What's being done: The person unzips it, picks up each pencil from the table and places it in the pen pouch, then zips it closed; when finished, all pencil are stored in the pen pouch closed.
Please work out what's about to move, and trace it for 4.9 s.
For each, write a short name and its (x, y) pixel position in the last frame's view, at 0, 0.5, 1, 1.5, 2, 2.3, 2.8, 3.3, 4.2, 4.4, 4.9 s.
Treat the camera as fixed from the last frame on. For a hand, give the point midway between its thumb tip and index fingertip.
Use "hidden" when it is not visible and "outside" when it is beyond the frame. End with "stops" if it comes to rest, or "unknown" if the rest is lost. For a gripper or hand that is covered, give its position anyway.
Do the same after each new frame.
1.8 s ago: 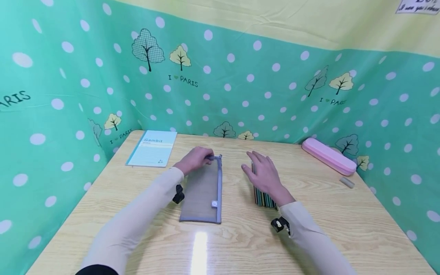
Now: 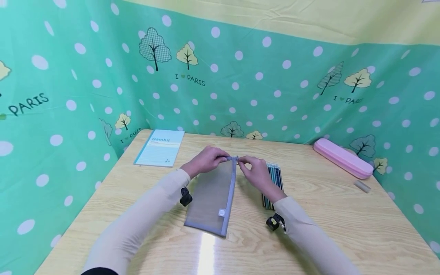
gray mesh zipper pen pouch: (213, 196) (214, 194) (213, 189) (215, 184) (215, 179) (216, 177) (212, 173) (218, 172) (224, 171) (223, 171) (220, 172)
left hand: (226, 159) (225, 158) (221, 153) (217, 148) (207, 144) (204, 143) (195, 140) (198, 141) (209, 159) (212, 167) (212, 166)
right hand: (236, 162) (236, 160) (234, 166) (234, 171) (234, 183) (236, 189) (240, 196) (245, 188) (240, 185) (237, 186) (248, 177)

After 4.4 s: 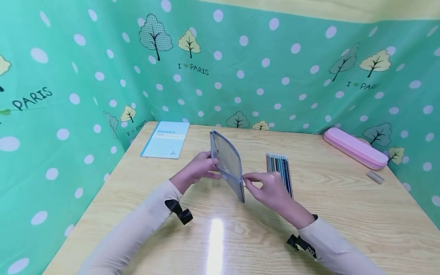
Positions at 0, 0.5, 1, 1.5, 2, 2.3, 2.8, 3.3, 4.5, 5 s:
black pencil: (290, 178) (290, 178) (290, 178) (290, 178) (290, 178) (288, 183) (289, 183) (290, 184) (242, 165) (223, 163)
right hand: (243, 180) (254, 171) (289, 156) (296, 163) (289, 169) (287, 173) (288, 174) (290, 172) (242, 149) (221, 147)

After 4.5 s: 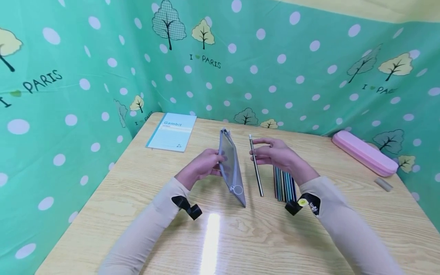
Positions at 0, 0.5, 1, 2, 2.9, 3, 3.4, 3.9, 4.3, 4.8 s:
black pencil: (256, 166) (237, 162) (226, 160) (237, 151) (238, 150) (239, 150) (241, 154) (235, 160) stops
right hand: (252, 148) (231, 144) (222, 141) (237, 133) (235, 136) (236, 136) (239, 140) (242, 138) (254, 135) (285, 149)

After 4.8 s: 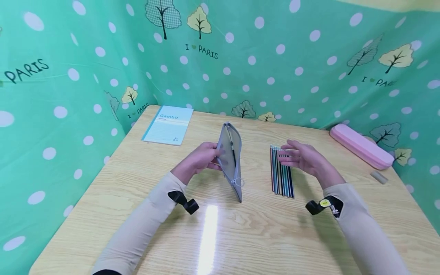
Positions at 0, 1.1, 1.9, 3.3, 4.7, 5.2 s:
dark purple pencil: (291, 175) (291, 175) (293, 178) (274, 162) (242, 152) (234, 150)
right hand: (283, 143) (292, 159) (291, 167) (273, 144) (238, 133) (231, 131)

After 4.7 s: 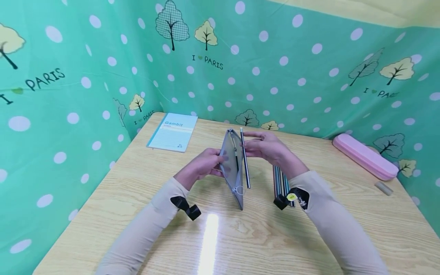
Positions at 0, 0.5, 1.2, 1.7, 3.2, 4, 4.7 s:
dark purple pencil: (245, 158) (238, 157) (235, 156) (235, 156) (233, 166) (233, 166) hidden
right hand: (242, 140) (235, 138) (234, 136) (233, 138) (235, 142) (284, 153) (296, 159)

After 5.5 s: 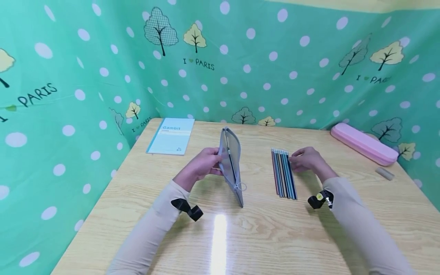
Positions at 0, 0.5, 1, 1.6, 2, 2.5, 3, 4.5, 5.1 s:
blue pencil: (292, 176) (292, 176) (296, 177) (293, 168) (297, 168) (291, 167) (285, 166) (253, 158) (246, 158)
right hand: (290, 159) (288, 163) (291, 160) (291, 149) (295, 148) (290, 147) (284, 142) (251, 134) (244, 133)

